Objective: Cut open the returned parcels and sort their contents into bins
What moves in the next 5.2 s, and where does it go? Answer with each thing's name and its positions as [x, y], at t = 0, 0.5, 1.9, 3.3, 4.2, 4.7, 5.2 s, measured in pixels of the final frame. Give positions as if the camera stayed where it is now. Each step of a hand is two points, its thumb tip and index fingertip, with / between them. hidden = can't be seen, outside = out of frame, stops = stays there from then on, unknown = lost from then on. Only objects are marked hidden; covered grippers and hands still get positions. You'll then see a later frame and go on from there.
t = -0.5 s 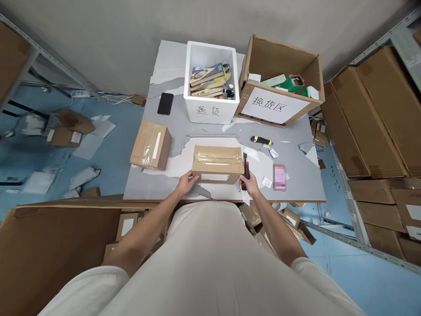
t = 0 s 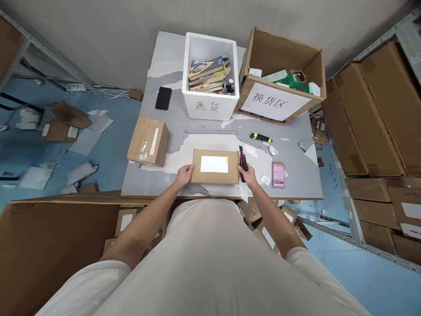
taped cardboard parcel: [215, 167] [216, 166] [217, 159] [218, 158] [219, 160] [219, 160] hidden
red and black utility knife: [243, 161] [243, 174] [212, 156] [260, 163] [254, 175] [256, 187] [246, 172]
left hand: [193, 165]/[196, 169] [198, 184]/[197, 178] [208, 172]/[211, 168] [209, 172]/[210, 160] [208, 173]/[204, 146] [209, 174]/[205, 146] unknown
right hand: [238, 168]/[241, 167] [235, 185]/[238, 178] [217, 161]/[207, 154] [262, 172]/[261, 159] [256, 182]/[253, 170] [257, 194]/[256, 183] [246, 170]/[246, 170]

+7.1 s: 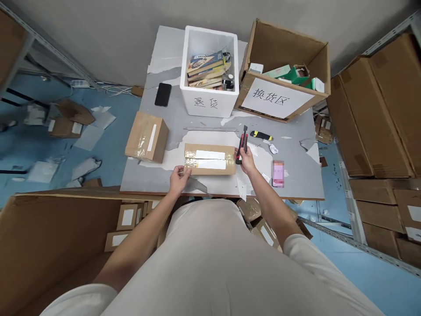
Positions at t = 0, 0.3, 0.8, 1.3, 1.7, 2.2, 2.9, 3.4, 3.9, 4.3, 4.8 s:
red and black utility knife: [242, 146] [250, 154] [247, 169] [250, 176] [253, 181] [254, 166] [244, 180] stops
left hand: [190, 169]/[185, 169] [192, 169]/[183, 160] [207, 179]/[203, 148] unknown
right hand: [234, 148]/[234, 147] [246, 158]/[243, 154] [245, 173]/[246, 162] unknown

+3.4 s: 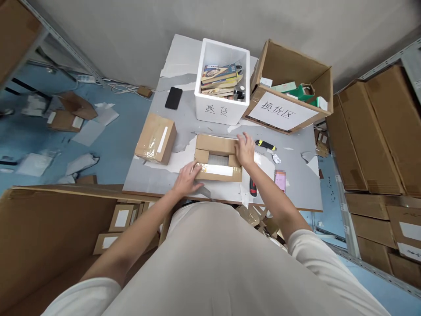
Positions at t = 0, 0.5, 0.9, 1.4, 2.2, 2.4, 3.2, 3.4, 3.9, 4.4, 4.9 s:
taped cardboard parcel: [218, 160] [218, 163] [218, 164] [219, 167] [219, 165] [219, 164] [220, 165] [221, 166] [220, 163] [223, 168] [226, 166]
light green book: hidden hidden hidden hidden [209, 163] [209, 163] [209, 163] [209, 163] [209, 163] [218, 171] [225, 167]
white foam wrapping sheet: [218, 161] [218, 161] [218, 161] [218, 161] [216, 168] [216, 167] [218, 170] [220, 170] [217, 173] [218, 178] [223, 168]
left hand: [202, 185]/[202, 166] [192, 175]/[199, 155] [207, 170]/[206, 166] [202, 178]/[199, 158] [209, 187]/[207, 167] [209, 187]/[206, 167] [207, 187]/[203, 181] [207, 187]/[203, 181] [208, 184]/[202, 179] [207, 183]/[202, 178] [211, 182]/[207, 172]
right hand: [233, 148]/[234, 140] [228, 187]/[223, 184] [226, 177]/[224, 170] [240, 176]/[239, 165] [218, 180]/[218, 165] [217, 180]/[215, 168] [232, 183]/[220, 174] [229, 181]/[226, 177] [208, 170]/[199, 170] [207, 169]/[203, 170] [224, 167]/[225, 170]

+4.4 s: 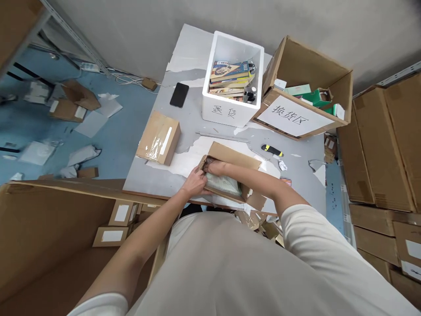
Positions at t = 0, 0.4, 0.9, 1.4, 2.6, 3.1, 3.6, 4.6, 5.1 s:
taped cardboard parcel: [228, 175] [232, 174] [237, 175] [288, 214] stops
light green book: [225, 182] [236, 184] [266, 188] [257, 206] [252, 168] [231, 176] [239, 180] [239, 167] [236, 171]
white foam wrapping sheet: [222, 184] [229, 178] [253, 190] [251, 172] [179, 177] [190, 193] stops
left hand: [211, 190]/[206, 184] [214, 188]/[211, 178] [218, 186]/[217, 175] [237, 181]/[229, 165] [181, 179]/[162, 168] [209, 200]/[206, 180] [208, 199]/[208, 184] [202, 193]/[212, 182] [210, 195]/[213, 187]
right hand: [211, 174]/[207, 174] [231, 175]/[231, 178] [276, 165]/[263, 165] [268, 154]/[269, 119] [258, 189]/[258, 173] [261, 186]/[257, 161] [284, 160]/[272, 153] [274, 145]/[264, 151] [269, 145]/[258, 145]

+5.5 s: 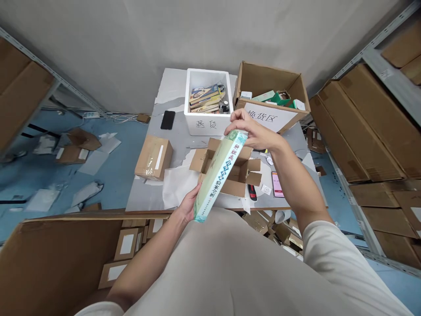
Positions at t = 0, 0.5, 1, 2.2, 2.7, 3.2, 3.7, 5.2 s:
taped cardboard parcel: [229, 171] [229, 171] [229, 171] [229, 171] [229, 171] [252, 179] [295, 194] [315, 241]
light green book: [220, 176] [221, 164] [221, 176] [208, 88] stops
white foam wrapping sheet: [179, 186] [179, 186] [179, 186] [177, 180] [189, 179] [206, 180] [228, 180] hidden
right hand: [232, 148]/[224, 138] [224, 134]/[229, 143] [230, 146]/[226, 147] [258, 119]/[258, 112] [260, 189]/[261, 185] unknown

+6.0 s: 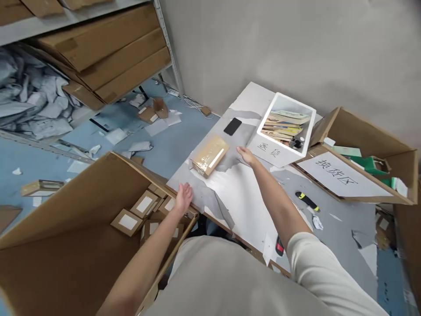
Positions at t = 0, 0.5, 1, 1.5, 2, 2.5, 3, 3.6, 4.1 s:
small taped cardboard parcel: [210, 155] [214, 161] [256, 197] [254, 210] [251, 210] [253, 209] [251, 205] [249, 205] [254, 207]
left hand: [181, 184]/[192, 185] [194, 168]/[202, 163] unknown
right hand: [236, 150]/[236, 149] [230, 146]/[227, 148] [288, 217]/[279, 208] [282, 232]/[273, 226] [280, 229]/[275, 220] [265, 231]/[271, 217] [273, 217]/[267, 216] [264, 236]/[269, 219] [277, 224]/[271, 220]

